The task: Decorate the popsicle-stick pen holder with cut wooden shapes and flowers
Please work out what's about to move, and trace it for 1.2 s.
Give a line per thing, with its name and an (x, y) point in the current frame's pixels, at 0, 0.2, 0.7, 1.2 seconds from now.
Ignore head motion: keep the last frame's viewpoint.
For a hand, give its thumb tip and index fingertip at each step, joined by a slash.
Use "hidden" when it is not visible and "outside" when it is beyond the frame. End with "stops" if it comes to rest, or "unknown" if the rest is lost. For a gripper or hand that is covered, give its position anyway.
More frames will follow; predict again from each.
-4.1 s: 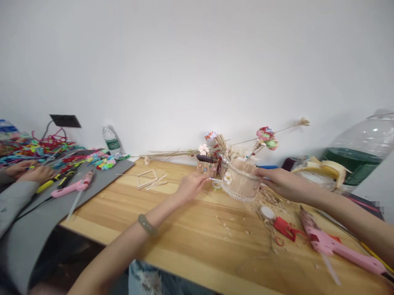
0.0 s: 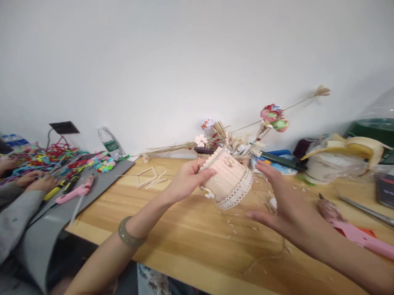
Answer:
round popsicle-stick pen holder with lace trim: (227, 178) (234, 171) (232, 158) (232, 165)
left hand: (218, 170)/(214, 173) (227, 164)/(222, 164) (230, 152)/(226, 149) (232, 168)/(227, 157)
right hand: (247, 205)/(255, 164) (235, 196)/(249, 153) (258, 189)/(265, 163) (266, 203)/(260, 199)

